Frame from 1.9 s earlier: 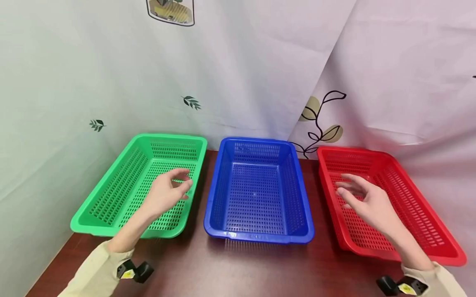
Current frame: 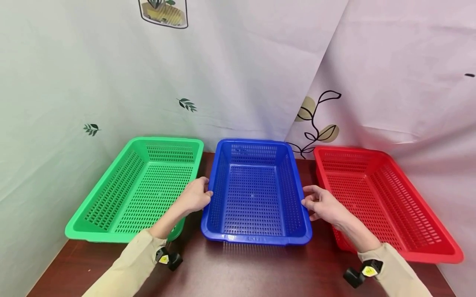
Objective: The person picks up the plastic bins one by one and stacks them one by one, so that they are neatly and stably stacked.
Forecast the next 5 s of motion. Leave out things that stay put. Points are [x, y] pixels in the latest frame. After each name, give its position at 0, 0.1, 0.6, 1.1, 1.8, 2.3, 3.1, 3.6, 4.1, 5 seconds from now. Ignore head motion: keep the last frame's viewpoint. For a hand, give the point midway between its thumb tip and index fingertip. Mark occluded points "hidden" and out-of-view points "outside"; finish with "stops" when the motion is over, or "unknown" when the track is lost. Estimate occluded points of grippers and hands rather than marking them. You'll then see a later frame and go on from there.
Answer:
blue plastic basket: [254, 193] [254, 194] [255, 193] [255, 190] [247, 182] [237, 180] [216, 175] [201, 176] [185, 175] [164, 174]
left hand: [206, 189] [206, 189] [205, 188] [203, 184] [190, 171] [177, 167] [153, 163] [134, 164] [118, 164] [89, 162]
right hand: [301, 198] [300, 198] [300, 199] [304, 195] [301, 189] [291, 185] [268, 181] [250, 182] [232, 180] [205, 180]

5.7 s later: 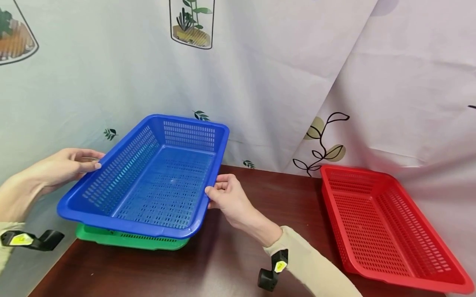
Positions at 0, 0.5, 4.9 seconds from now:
blue plastic basket: [165, 177] [157, 177] [160, 196]
left hand: [94, 162] [85, 163] [98, 183]
right hand: [204, 185] [196, 187] [198, 199]

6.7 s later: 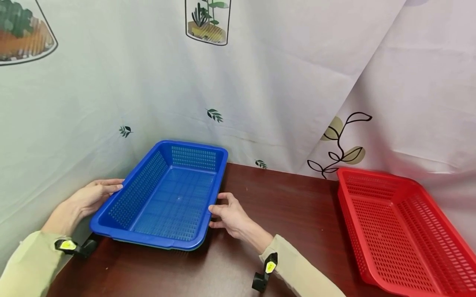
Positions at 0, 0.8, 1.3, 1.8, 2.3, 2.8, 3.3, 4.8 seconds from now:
blue plastic basket: [173, 196] [187, 195] [202, 196] [218, 198] [236, 200] [252, 204] [264, 205] [273, 204]
green plastic basket: [154, 247] [169, 250] [187, 252] hidden hidden hidden hidden hidden
left hand: [117, 186] [131, 189] [146, 193] [163, 194] [182, 194] [201, 195] [215, 197] [278, 199]
right hand: [207, 204] [224, 203] [241, 203] [261, 206] [281, 210] [299, 215] [311, 217] [384, 216]

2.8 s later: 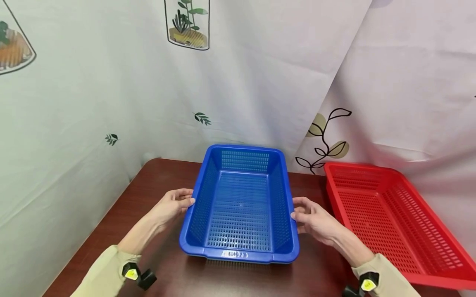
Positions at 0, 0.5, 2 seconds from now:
blue plastic basket: [242, 203] [254, 203] [261, 201]
left hand: [191, 198] [205, 198] [266, 196]
right hand: [288, 211] [299, 212] [367, 206]

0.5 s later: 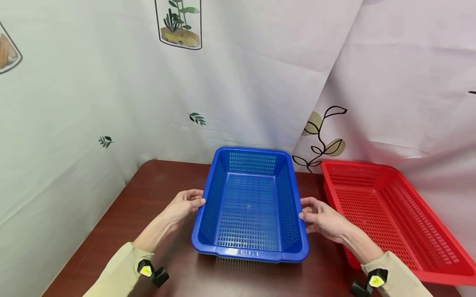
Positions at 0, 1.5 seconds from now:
left hand: [201, 200] [262, 196]
right hand: [296, 212] [363, 204]

